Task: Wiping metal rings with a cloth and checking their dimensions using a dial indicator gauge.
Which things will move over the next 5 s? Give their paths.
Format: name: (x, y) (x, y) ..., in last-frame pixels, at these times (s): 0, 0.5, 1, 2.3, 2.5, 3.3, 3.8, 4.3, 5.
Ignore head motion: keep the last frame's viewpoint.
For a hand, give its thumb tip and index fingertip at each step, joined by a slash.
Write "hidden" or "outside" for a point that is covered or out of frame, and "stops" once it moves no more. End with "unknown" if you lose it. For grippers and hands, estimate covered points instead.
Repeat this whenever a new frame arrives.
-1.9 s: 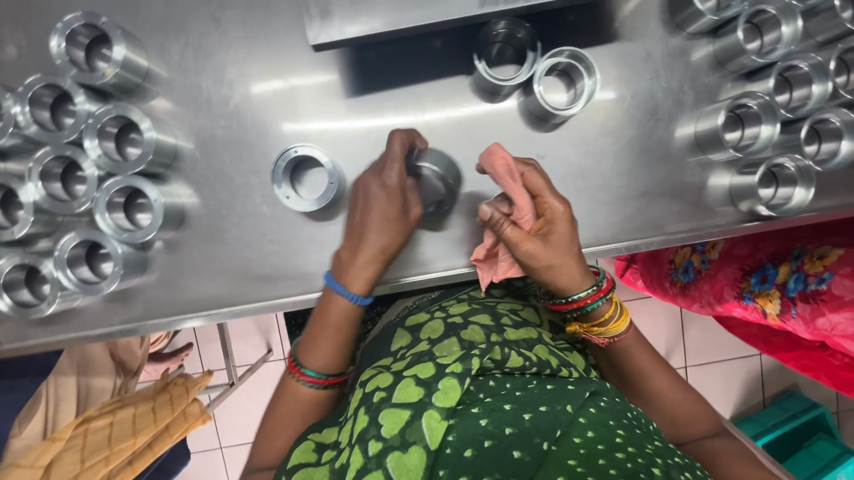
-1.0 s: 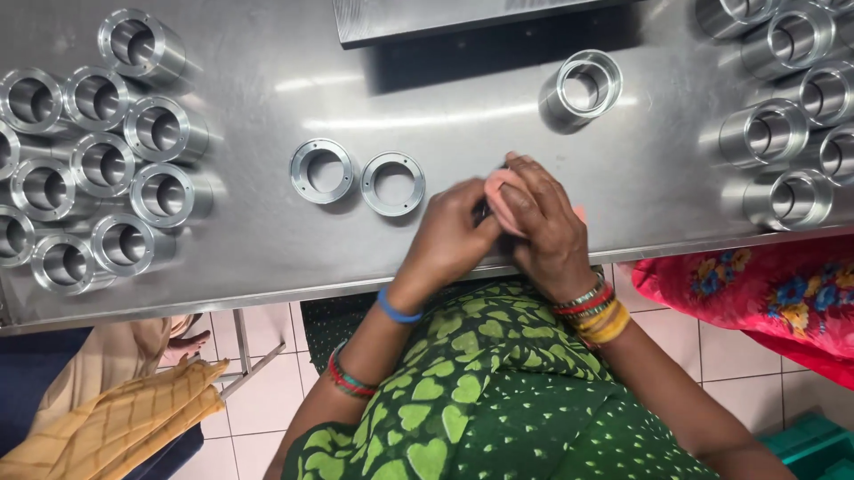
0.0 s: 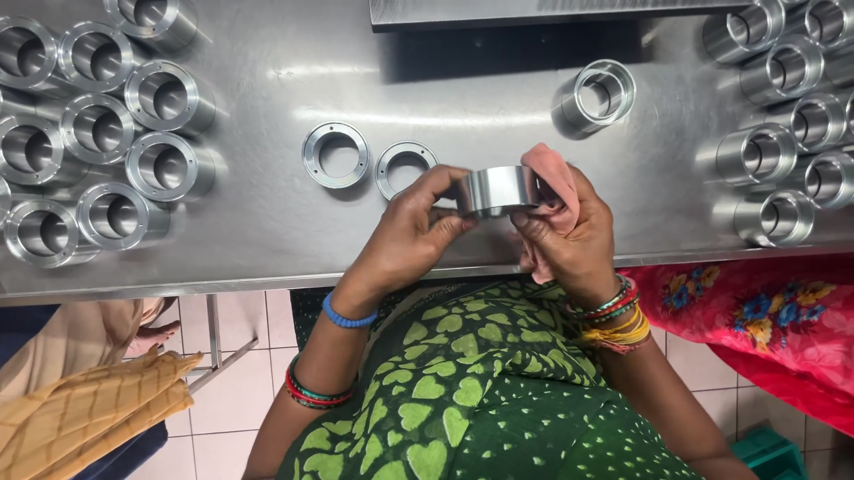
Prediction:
pink cloth: (555, 197) (551, 207) (631, 213) (507, 195) (506, 254) (537, 213) (507, 198) (534, 180) (521, 243)
metal ring: (496, 189) (497, 143) (412, 128) stops
metal ring: (599, 95) (599, 95) (599, 95) (489, 218) (508, 202) (489, 174) (465, 182) (423, 178) (423, 178)
left hand: (475, 227)/(482, 196) (467, 132)/(475, 88) (556, 129)/(571, 101) (509, 246)/(507, 230) (506, 252)/(506, 227) (484, 195)/(493, 184) (468, 255)/(438, 194) (470, 288)/(477, 265) (457, 187)/(431, 142)
right hand: (515, 213)/(525, 173) (521, 209)/(533, 169) (617, 197)/(632, 171) (520, 218)/(500, 162) (516, 209)/(503, 164) (519, 194)/(527, 143) (493, 176)/(492, 149) (515, 156)/(505, 155) (514, 241)/(509, 222)

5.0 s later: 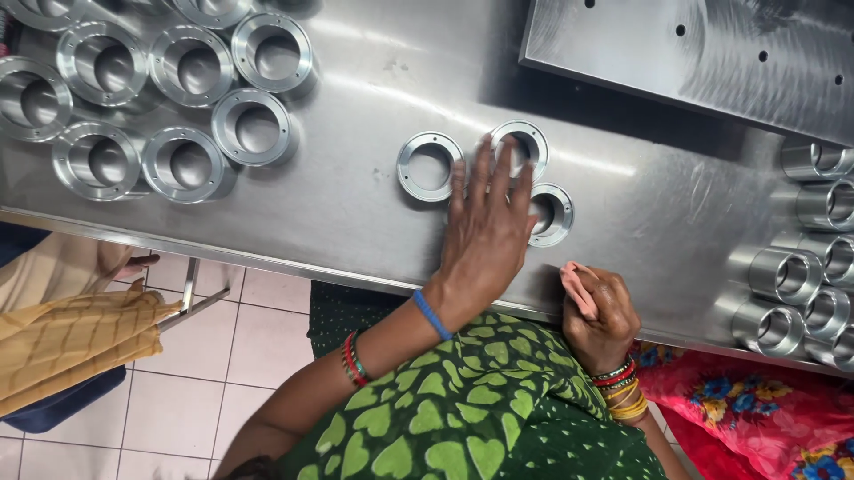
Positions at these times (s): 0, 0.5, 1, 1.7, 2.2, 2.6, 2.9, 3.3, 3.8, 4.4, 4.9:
pink cloth: (578, 288) (576, 286) (576, 286) (574, 282) (574, 280) (572, 279) (572, 281) (570, 278) (569, 279) (579, 279) (595, 254)
metal ring: (430, 167) (430, 167) (430, 167) (427, 167) (430, 163) (420, 158) (405, 156) (324, 99) (256, 52) outside outside
metal ring: (516, 151) (516, 151) (516, 151) (516, 151) (516, 151) (515, 153) (474, 161) (394, 91) (314, 11) outside outside
metal ring: (543, 215) (543, 215) (543, 215) (543, 215) (543, 215) (542, 212) (488, 228) (394, 162) (330, 91) (241, 53) (227, 18)
left hand: (537, 218)/(526, 166) (527, 211)/(512, 158) (525, 216)/(520, 174) (443, 209)/(405, 101) (440, 205)/(418, 108) (539, 218)/(523, 146) (468, 222)/(460, 175) (380, 152)/(381, 86) (309, 91)/(307, 28) (229, 90)/(272, 14) (224, 62)/(252, 28)
right hand: (569, 282)/(574, 265) (566, 280)/(572, 264) (569, 278)/(574, 263) (567, 276)/(570, 260) (564, 274)/(569, 259) (564, 273)/(569, 259) (565, 275)/(568, 260) (563, 271)/(567, 256) (568, 282)/(569, 259) (564, 293)/(589, 253) (607, 257)/(594, 248)

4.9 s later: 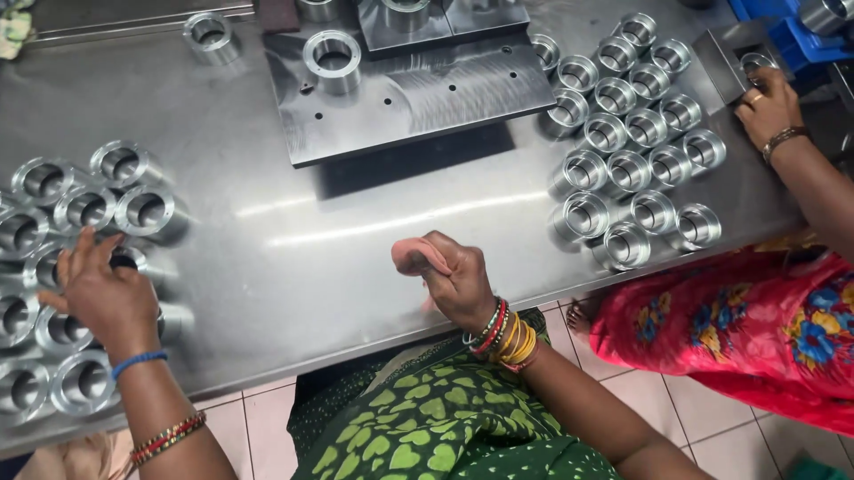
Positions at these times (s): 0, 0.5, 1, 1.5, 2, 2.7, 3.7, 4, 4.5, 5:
pink cloth: (419, 256) (462, 195) hidden hidden hidden hidden hidden hidden hidden hidden
metal ring: (583, 215) (583, 215) (564, 222) outside outside (473, 175) (451, 186) stops
metal ring: (582, 172) (582, 172) (582, 172) (582, 172) (582, 172) (563, 158) outside (540, 101) (444, 185) (391, 190)
metal ring: (627, 171) (627, 171) (627, 171) (627, 171) (627, 171) (627, 171) (609, 174) (605, 175) (566, 46) outside
left hand: (118, 277)/(129, 247) (310, 251)/(317, 240) (463, 166)/(440, 167) (470, 170)/(471, 154) (498, 14)/outside (450, 213)/(465, 198) (507, 13)/outside (532, 113)/(537, 99) (448, 224)/(451, 193) (462, 109)/(470, 97)
right hand: (413, 253)/(407, 252) (509, 212)/(516, 185) (552, 244)/(559, 232) (523, 18)/(520, 1) outside (571, 178)/(566, 169) (585, 66)/(594, 50) (576, 200)/(591, 188) (557, 78)/(560, 63) outside

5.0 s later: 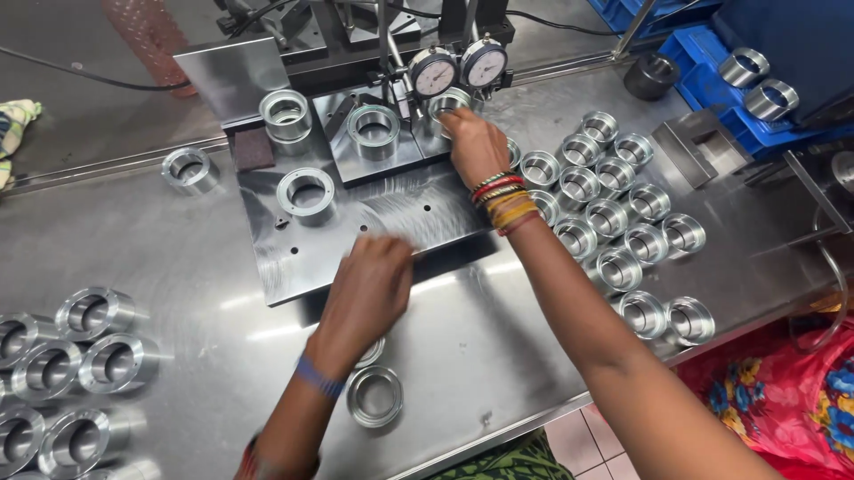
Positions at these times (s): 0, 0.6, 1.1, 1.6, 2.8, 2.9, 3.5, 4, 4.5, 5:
metal ring: (450, 109) (476, 181) (438, 376) (390, 384) stops
metal ring: (574, 239) (572, 265) (488, 161) (434, 104) (384, 328) (371, 331) stops
metal ring: (540, 209) (540, 209) (540, 209) (540, 209) (443, 146) (434, 136) (428, 102) (456, 252) (445, 382) (430, 373)
metal ring: (578, 187) (578, 187) (578, 187) (578, 187) (578, 187) (578, 187) (555, 208) (537, 224) (447, 145) (421, 102)
left hand: (405, 267)/(412, 252) (473, 211)/(471, 199) (458, 398)/(424, 392) (426, 176)/(418, 130) (401, 375)/(391, 337) (388, 388)/(383, 346) (438, 161)/(444, 119) (454, 290)/(447, 271) (469, 385)/(428, 381) (429, 153)/(426, 108)
right hand: (453, 128)/(440, 116) (549, 280)/(561, 265) (497, 183)/(495, 170) (430, 123)/(424, 110) (457, 166)/(449, 156) (445, 158)/(436, 145) (525, 158)/(528, 143) (537, 236)/(545, 225) (457, 171)/(447, 156) (469, 115)/(458, 99)

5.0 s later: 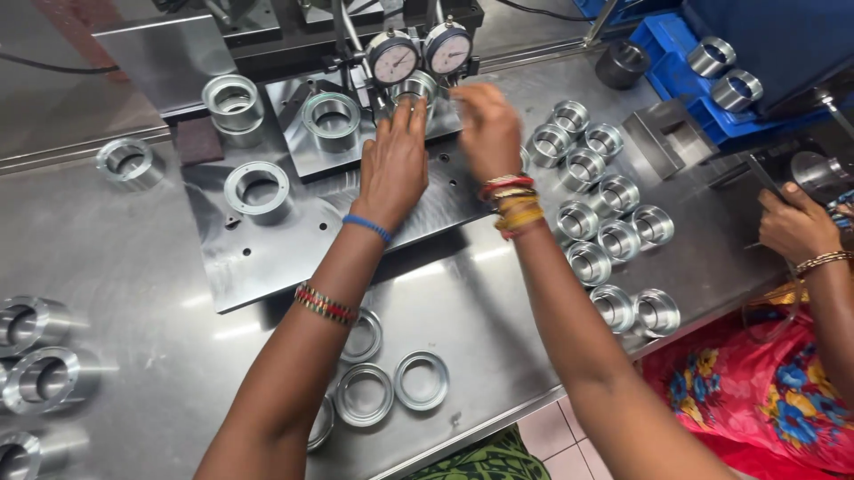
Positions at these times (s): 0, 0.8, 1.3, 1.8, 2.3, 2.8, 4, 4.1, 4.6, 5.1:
metal ring: (313, 370) (313, 370) (313, 370) (261, 402) (274, 393) (272, 305) stops
metal ring: (364, 393) (364, 393) (330, 416) (301, 436) hidden hidden hidden hidden (326, 332) (326, 332)
metal ring: (358, 335) (358, 335) (337, 348) (324, 330) (313, 322) (316, 289) stops
metal ring: (422, 381) (422, 381) (409, 389) (377, 359) (374, 371) (367, 287) stops
metal ring: (414, 93) (416, 293) (397, 316) (383, 288) (364, 263) stops
metal ring: (508, 161) (492, 146) (414, 114) (448, 246) (393, 443) (356, 383) stops
metal ring: hidden hidden hidden hidden (610, 414) (591, 359) (437, 57) (447, 95) (429, 322) (397, 345)
metal ring: (486, 142) (486, 142) (486, 142) (486, 142) (486, 142) (486, 142) (486, 142) (488, 111) (498, 98) (431, 60)
left hand: (420, 149)/(419, 100) (421, 333)/(416, 321) (397, 381)/(390, 333) (363, 357)/(375, 319) (397, 421)/(375, 349) (378, 422)/(375, 359) (453, 117)/(441, 78) (445, 132)/(445, 115) (413, 345)/(416, 345) (427, 170)/(416, 134)
right hand: (463, 109)/(453, 91) (500, 169)/(503, 158) (412, 135)/(405, 120) (458, 257)/(469, 249) (447, 455)/(431, 436) (576, 376)/(587, 363) (518, 115)/(508, 97) (500, 135)/(485, 114) (504, 123)/(504, 109) (439, 83)/(418, 68)

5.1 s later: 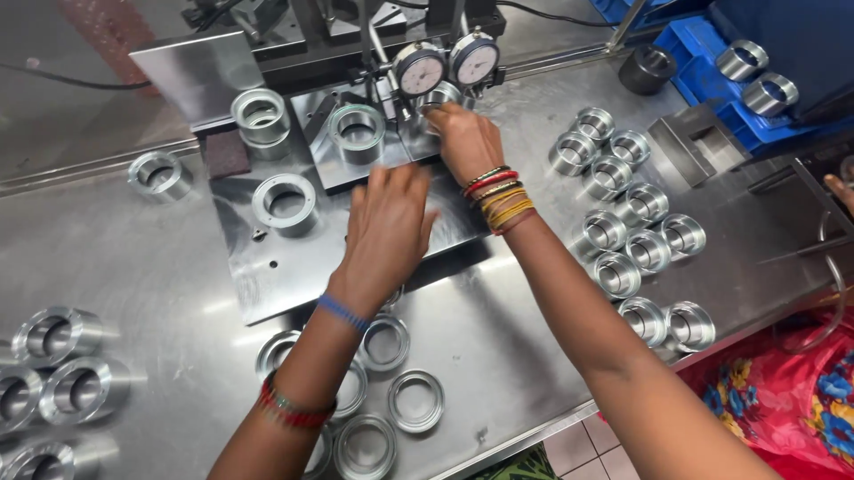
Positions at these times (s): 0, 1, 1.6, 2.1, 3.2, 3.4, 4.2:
metal ring: (439, 105) (449, 323) (427, 360) stops
metal ring: (571, 152) (472, 138) (431, 106) (499, 263) (409, 313) stops
metal ring: (603, 231) (603, 231) (603, 231) (595, 224) (433, 116) (429, 109) (484, 413)
metal ring: (615, 275) (615, 275) (615, 275) (615, 275) (615, 275) (615, 275) (535, 294)
left hand: (437, 215)/(425, 180) (457, 360)/(438, 347) (439, 162)/(429, 117) (493, 284)/(485, 268) (423, 221)/(413, 218) (433, 159)/(432, 111) (472, 453)/(460, 442)
right hand: (447, 127)/(426, 113) (490, 163)/(483, 147) (449, 132)/(446, 114) (568, 237)/(582, 233) (436, 134)/(427, 124) (444, 143)/(433, 120) (537, 327)/(541, 314)

